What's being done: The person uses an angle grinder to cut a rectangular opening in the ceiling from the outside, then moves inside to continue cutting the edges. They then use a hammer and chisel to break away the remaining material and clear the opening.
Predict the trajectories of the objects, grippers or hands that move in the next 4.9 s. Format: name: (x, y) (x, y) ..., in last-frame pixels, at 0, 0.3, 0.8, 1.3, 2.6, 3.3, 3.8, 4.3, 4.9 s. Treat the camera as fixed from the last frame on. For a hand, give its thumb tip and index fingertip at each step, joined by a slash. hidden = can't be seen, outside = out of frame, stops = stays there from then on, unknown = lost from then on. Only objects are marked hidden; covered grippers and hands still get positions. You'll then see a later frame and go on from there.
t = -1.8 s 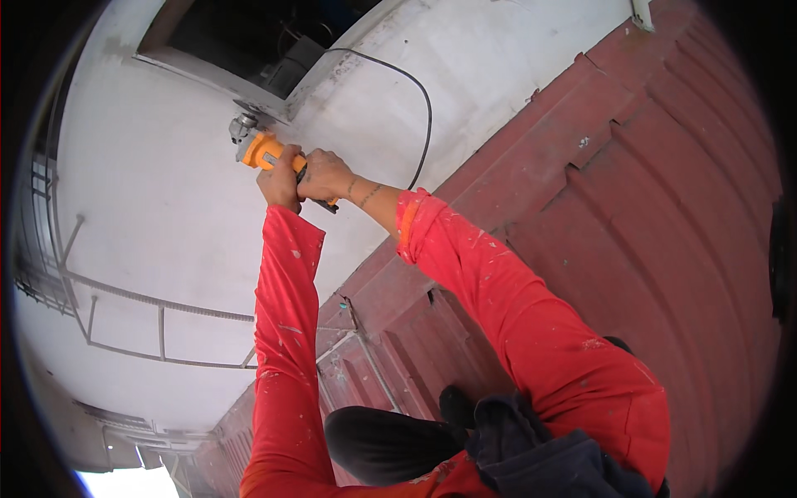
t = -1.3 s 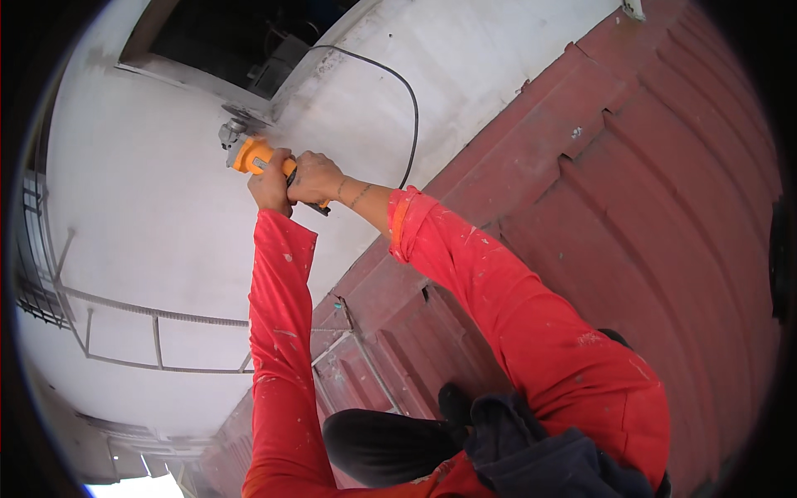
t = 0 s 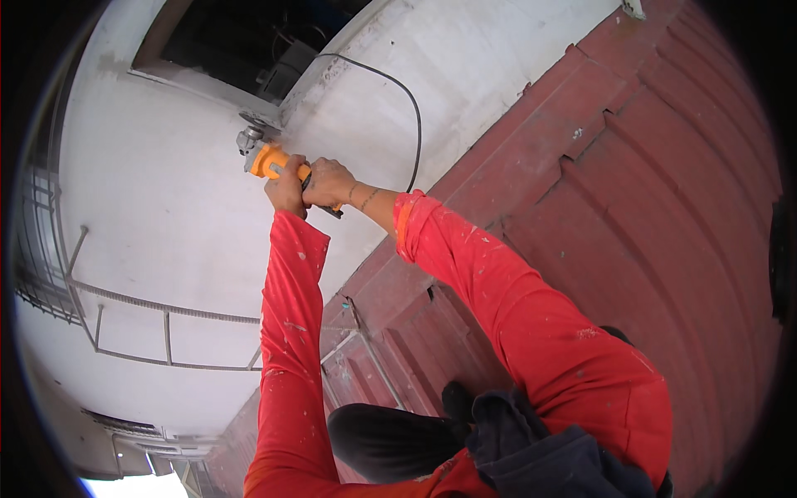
orange corded angle grinder: (270, 162) (270, 161) (270, 162) (272, 162) (289, 202) outside outside outside outside
left hand: (299, 156)/(302, 167) (300, 155)/(303, 167) (300, 157)/(303, 168) (301, 156)/(304, 168) (316, 191)/(308, 206) unknown
right hand: (307, 204)/(318, 182) (306, 205)/(319, 183) (307, 202)/(318, 184) (308, 204)/(319, 183) (300, 256)/(313, 239) outside unknown

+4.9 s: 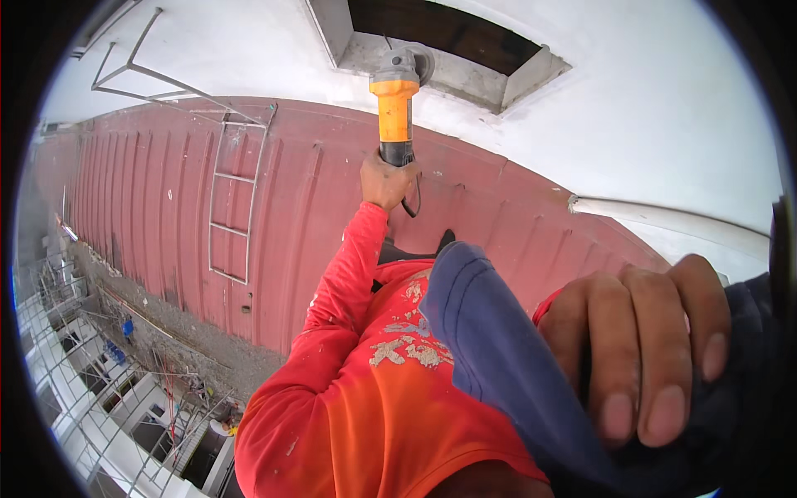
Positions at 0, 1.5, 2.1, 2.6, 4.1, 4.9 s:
orange corded angle grinder: (395, 110) (320, 147) (378, 70) (374, 48) (467, 23) outside
left hand: (412, 166)/(403, 162) (355, 174)/(348, 174) (393, 106)/(375, 105) (389, 78)/(377, 80) (394, 183)/(378, 175) (392, 68)/(375, 52)
right hand: (701, 352)/(693, 324) (480, 82)/(474, 90) (364, 88)/(373, 89) (362, 64)/(366, 65) (462, 40)/(476, 29) (498, 4)/outside

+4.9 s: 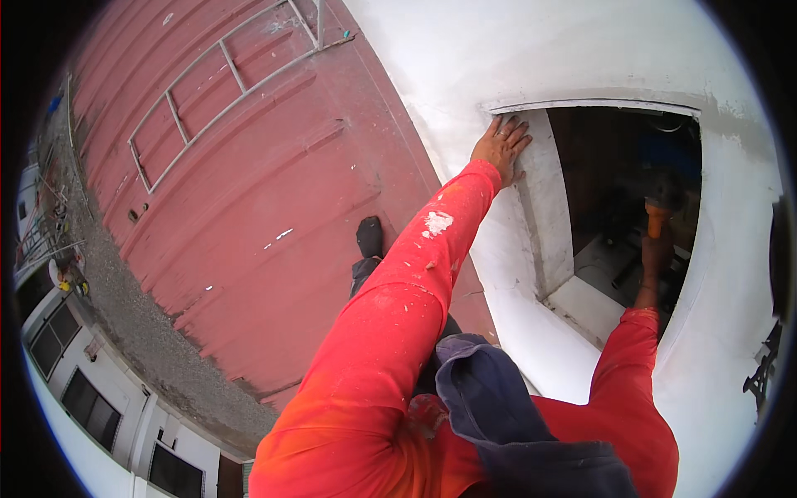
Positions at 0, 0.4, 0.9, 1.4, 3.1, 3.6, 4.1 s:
orange corded angle grinder: (658, 217) (648, 211) (653, 244) (652, 226) hidden hidden hidden
left hand: (523, 172)/(528, 136) (517, 169)/(525, 133) (503, 186)/(517, 147) (509, 185)/(517, 144) unknown
right hand: (645, 233)/(658, 221) (635, 226)/(652, 211) (644, 255)/(664, 244) (646, 245)/(660, 232) unknown

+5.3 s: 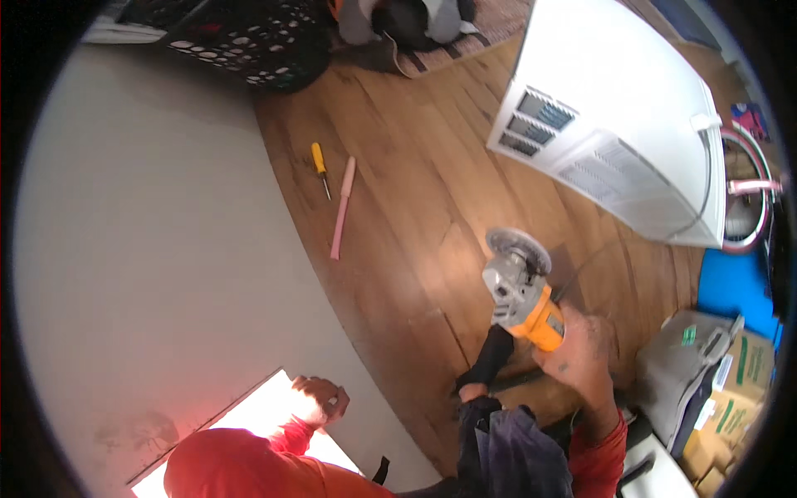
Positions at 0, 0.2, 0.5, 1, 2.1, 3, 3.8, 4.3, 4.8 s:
orange corded angle grinder: (538, 319) (530, 296) (525, 276) (560, 264) (398, 34) (367, 263) (315, 435) (283, 401) (274, 394)
left hand: (342, 385)/(336, 394) (338, 394)/(331, 403) (343, 405)/(333, 409) (349, 408)/(341, 403) (510, 174)/(434, 155) (549, 335)/(454, 337) (359, 419)/(346, 414) (317, 388)/(323, 387) (309, 384)/(315, 387)
right hand: (541, 349)/(557, 322) (531, 323)/(546, 295) (531, 308)/(538, 273) (562, 304)/(572, 260) (370, 77)/(385, 71) (423, 318)/(427, 306) (344, 455)/(337, 441) (313, 422)/(310, 406) (302, 417)/(299, 404)

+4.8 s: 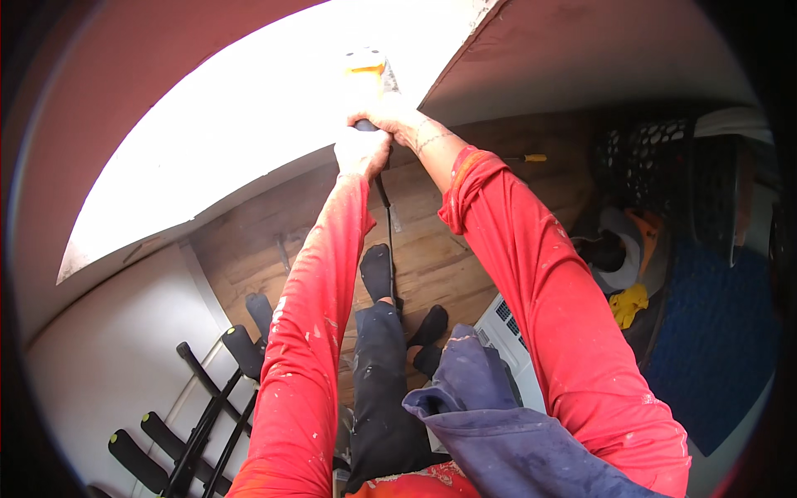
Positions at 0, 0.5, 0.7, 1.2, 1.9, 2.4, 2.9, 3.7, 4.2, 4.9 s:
orange corded angle grinder: (365, 85) (363, 83) (364, 95) (365, 87) (367, 87) (376, 158) (388, 159) (390, 156) (383, 141) (372, 109)
left hand: (383, 133)/(365, 129) (388, 128)/(361, 125) (387, 142)/(367, 143) (390, 134)/(361, 127) (391, 133)/(361, 125) (399, 207)/(386, 206) (415, 204)/(400, 208) (417, 201)/(400, 204) (410, 185)/(397, 192) (395, 157)/(379, 160)
right hand: (346, 123)/(351, 113) (343, 120)/(347, 108) (340, 133)/(343, 122) (346, 122)/(349, 116) (347, 122)/(351, 116) (353, 190)/(360, 188) (372, 192)/(378, 188) (375, 191)/(380, 186) (368, 172)/(373, 171) (351, 139)/(356, 138)

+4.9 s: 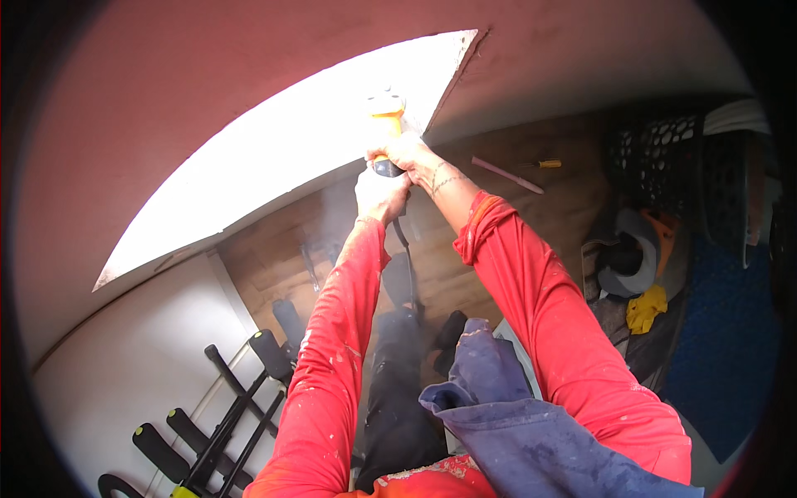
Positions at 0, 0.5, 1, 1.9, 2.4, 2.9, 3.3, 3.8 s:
orange corded angle grinder: (386, 127) (380, 111) (382, 110) (395, 153) (401, 166) (390, 139) (383, 113) (377, 108)
left hand: (409, 172)/(395, 175) (401, 153)/(381, 145) (406, 156)/(383, 148) (420, 201)/(406, 203) (422, 212)/(409, 213) (415, 188)/(404, 193) (404, 163)/(391, 160) (401, 153)/(392, 153)
right hand: (368, 156)/(372, 154) (363, 137)/(368, 137) (364, 139)/(369, 138) (379, 182)/(385, 180) (385, 193)/(389, 193) (373, 167)/(378, 166) (360, 142)/(367, 142) (357, 132)/(363, 133)

